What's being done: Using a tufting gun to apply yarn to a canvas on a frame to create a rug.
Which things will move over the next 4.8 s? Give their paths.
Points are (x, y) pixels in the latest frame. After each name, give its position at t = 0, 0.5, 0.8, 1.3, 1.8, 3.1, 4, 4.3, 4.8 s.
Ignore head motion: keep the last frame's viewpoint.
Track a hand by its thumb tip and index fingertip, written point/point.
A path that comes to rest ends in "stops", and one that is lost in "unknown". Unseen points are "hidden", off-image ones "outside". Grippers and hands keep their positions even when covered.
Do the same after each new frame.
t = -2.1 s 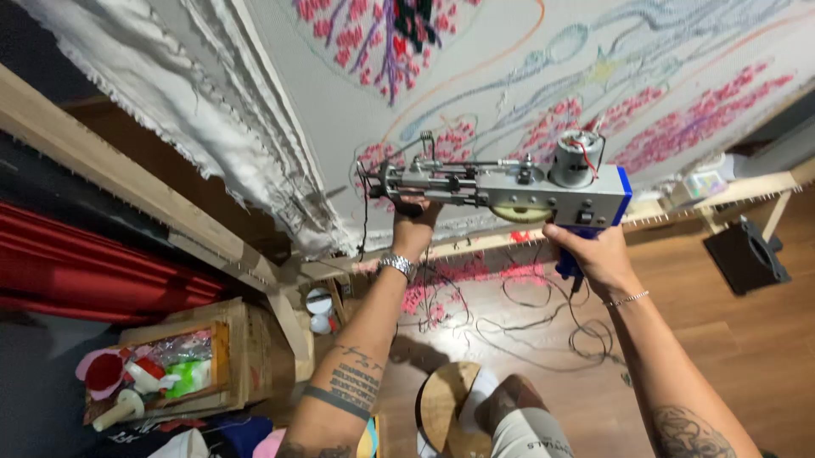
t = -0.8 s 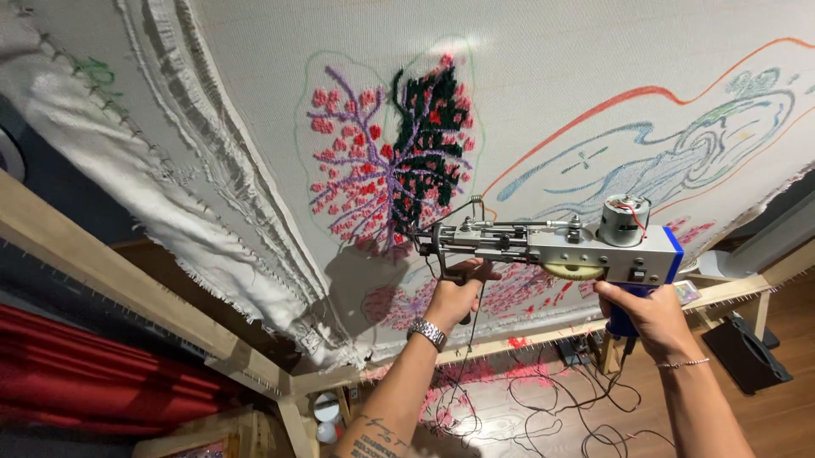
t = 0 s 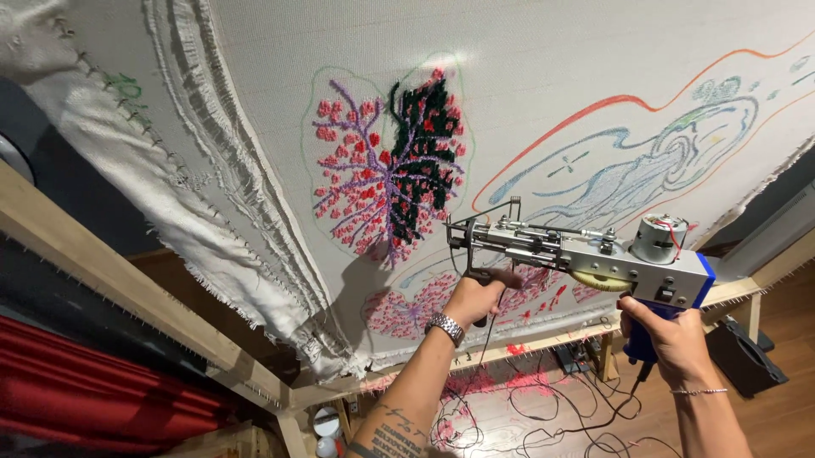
silver and blue tufting gun: (593, 262) (593, 260) (596, 256) (600, 273) (623, 279) (573, 279) (576, 281) (565, 278) (564, 275)
dark green yarn strand: (488, 210) (483, 209) (492, 201) (495, 217) hidden (478, 233) (521, 245) (469, 253) (454, 240)
left hand: (503, 283)/(518, 281) (503, 288)/(511, 292) (509, 272)/(525, 268) (513, 267)/(519, 277) (518, 287)/(523, 291) (512, 294)/(521, 295) (511, 296)/(519, 301) (494, 295)/(507, 299) (482, 297)/(490, 302)
right hand: (625, 301)/(629, 303) (623, 299)/(628, 301) (628, 296)/(630, 296) (637, 316)/(641, 300) (492, 272)/(484, 244) (492, 207)/(495, 211) (508, 203)/(508, 204) (647, 186)/(635, 168) (622, 324)/(603, 309)

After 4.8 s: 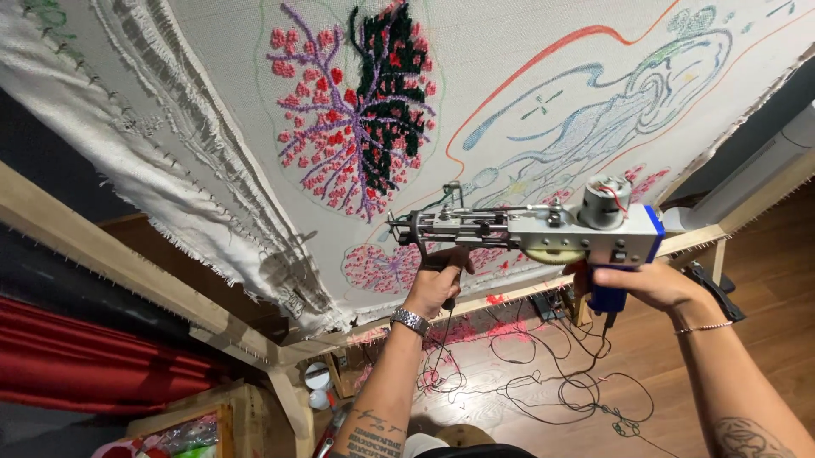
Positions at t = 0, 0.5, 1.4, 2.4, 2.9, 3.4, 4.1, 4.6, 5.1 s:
silver and blue tufting gun: (542, 233) (542, 234) (526, 243) (506, 241) (505, 239) (491, 234) (453, 239) (447, 244) (460, 238)
dark green yarn strand: (433, 201) (433, 194) (444, 175) (434, 165) (431, 160) (425, 157) (406, 154) stops
left hand: (461, 257)/(470, 263) (478, 252)/(483, 252) (461, 231)/(459, 231) (447, 225)/(443, 224) (443, 223)/(439, 220) (439, 220)/(431, 217) (411, 219)/(403, 213) (407, 222)/(398, 216) (414, 221)/(403, 210)
right hand: (598, 279)/(581, 265) (586, 276)/(589, 273) (544, 300)/(542, 300) (530, 306)/(529, 294) (522, 304)/(516, 289) (507, 300)/(502, 282) (450, 297)/(448, 282) (444, 300)/(442, 290) (467, 277)/(453, 276)

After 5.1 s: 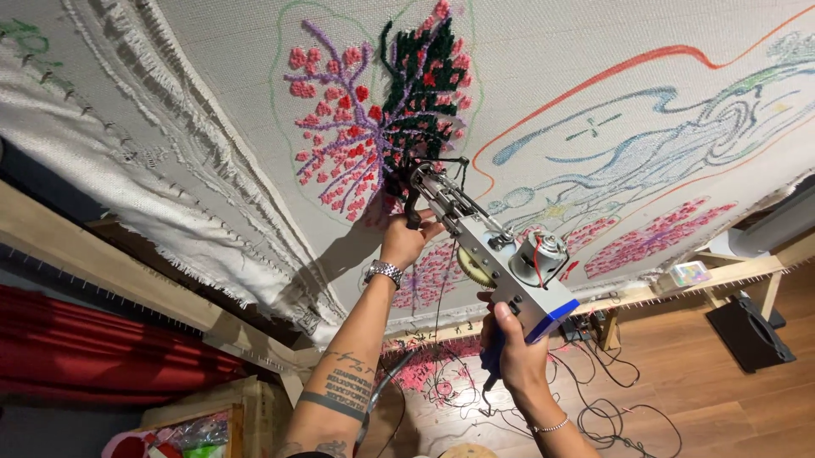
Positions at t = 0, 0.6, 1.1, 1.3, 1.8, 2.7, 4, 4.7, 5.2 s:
silver and blue tufting gun: (494, 254) (492, 254) (495, 252) (496, 252) (513, 251) (543, 267) (491, 256) (494, 256) (497, 261)
dark green yarn strand: (444, 160) (444, 160) (443, 151) (447, 152) (453, 157) (471, 174) (441, 160) stops
left hand: (444, 228)/(433, 215) (442, 223)/(434, 212) (446, 219)/(435, 210) (444, 221)/(436, 209) (461, 230)/(452, 220) (479, 251)/(480, 247) (447, 231)/(438, 222) (448, 229)/(442, 224) (447, 231)/(435, 217)
right hand: (500, 304)/(484, 299) (498, 302)/(482, 303) (500, 302)/(486, 304) (503, 303)/(487, 298) (531, 307)/(516, 304) (579, 327)/(546, 321) (498, 311)/(492, 310) (501, 312)/(491, 306) (505, 317)/(497, 317)

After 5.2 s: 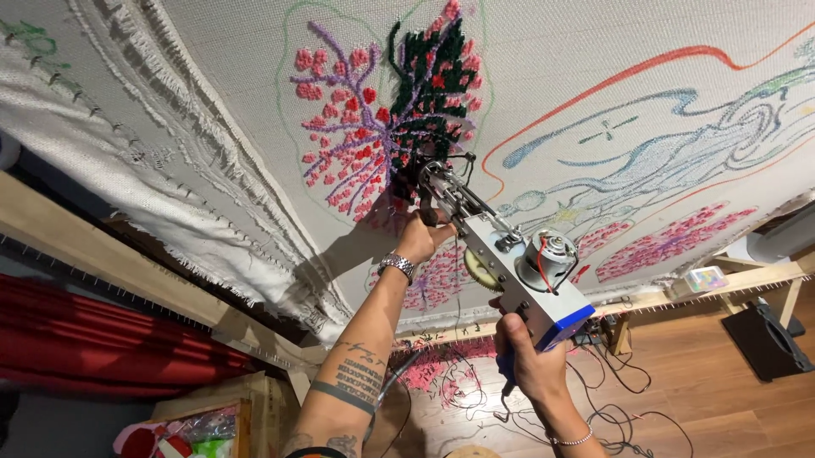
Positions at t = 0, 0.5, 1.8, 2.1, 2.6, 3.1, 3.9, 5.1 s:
silver and blue tufting gun: (503, 260) (508, 257) (554, 282) (544, 276) (481, 268) (472, 265) (470, 269) (531, 291)
dark green yarn strand: (452, 156) (453, 152) (477, 184) (475, 179) (443, 161) (445, 164) (445, 164) (478, 184)
left hand: (453, 229)/(441, 214) (461, 224)/(455, 219) (493, 265)/(490, 259) (492, 257)/(485, 252) (439, 221)/(439, 217) (437, 226)/(429, 216) (434, 227)/(431, 218) (483, 262)/(473, 265)
right hand: (510, 316)/(502, 316) (519, 315)/(504, 299) (594, 349)/(560, 335) (578, 342)/(555, 335) (475, 338)/(483, 318) (463, 335)/(467, 331) (455, 334)/(460, 314) (533, 375)/(532, 364)

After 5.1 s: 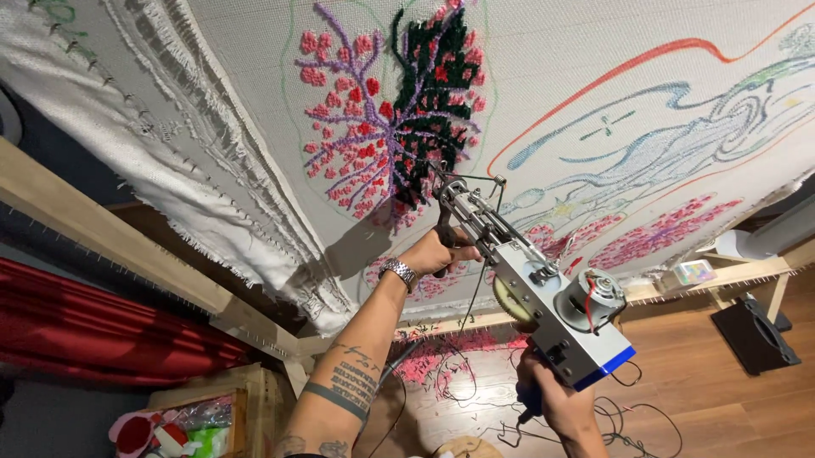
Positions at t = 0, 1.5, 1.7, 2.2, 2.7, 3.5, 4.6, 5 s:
silver and blue tufting gun: (530, 282) (529, 271) (528, 269) (494, 249) (488, 253) (490, 254) (541, 265) (561, 274)
dark green yarn strand: (478, 178) (469, 175) (469, 173) (452, 152) (448, 154) (453, 153) (478, 164) (490, 162)
left hand: (482, 255)/(473, 258) (480, 253)/(475, 256) (479, 251)/(473, 254) (454, 226)/(449, 228) (424, 236)/(446, 227) (423, 237)/(448, 226) (490, 240)/(485, 232) (500, 241)/(491, 240)
right hand: (532, 365)/(530, 354) (535, 343)/(529, 328) (533, 340)/(525, 319) (492, 315)/(489, 299) (486, 316)/(481, 302) (490, 317)/(490, 296) (553, 340)/(551, 323) (571, 351)/(562, 322)

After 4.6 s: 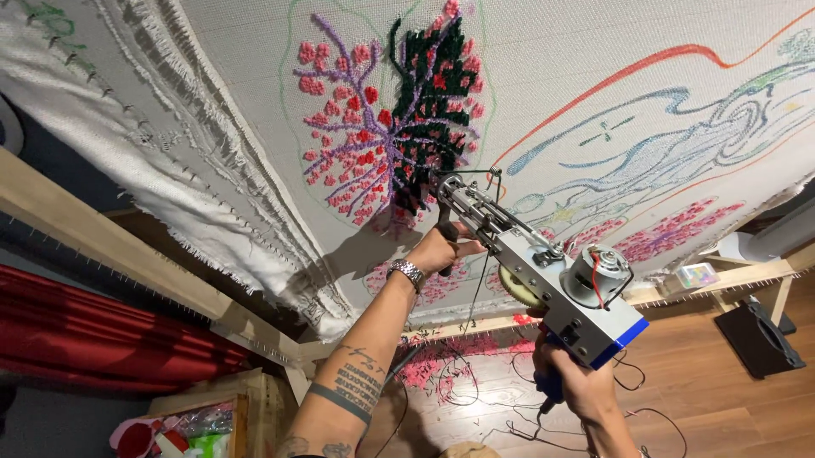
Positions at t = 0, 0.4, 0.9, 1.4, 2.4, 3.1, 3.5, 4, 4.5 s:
silver and blue tufting gun: (537, 274) (557, 283) (570, 287) (594, 289) (566, 290) (551, 286) (546, 284) (516, 270) (474, 268)
dark green yarn strand: (474, 172) (486, 170) (493, 180) (518, 178) (492, 188) (481, 189) (480, 187) (465, 174) (445, 171)
left hand: (486, 248)/(481, 239) (496, 250)/(487, 248) (469, 258)/(464, 239) (423, 177)/(421, 168) (437, 226)/(432, 220) (499, 267)/(492, 272) (496, 268)/(483, 272) (475, 251)/(465, 251) (418, 226)/(399, 229)
right hand: (549, 350)/(547, 333) (567, 362)/(558, 333) (586, 370)/(584, 349) (605, 371)/(599, 342) (585, 371)/(581, 351) (563, 368)/(555, 339) (560, 363)/(554, 341) (521, 347)/(514, 318) (467, 342)/(470, 338)

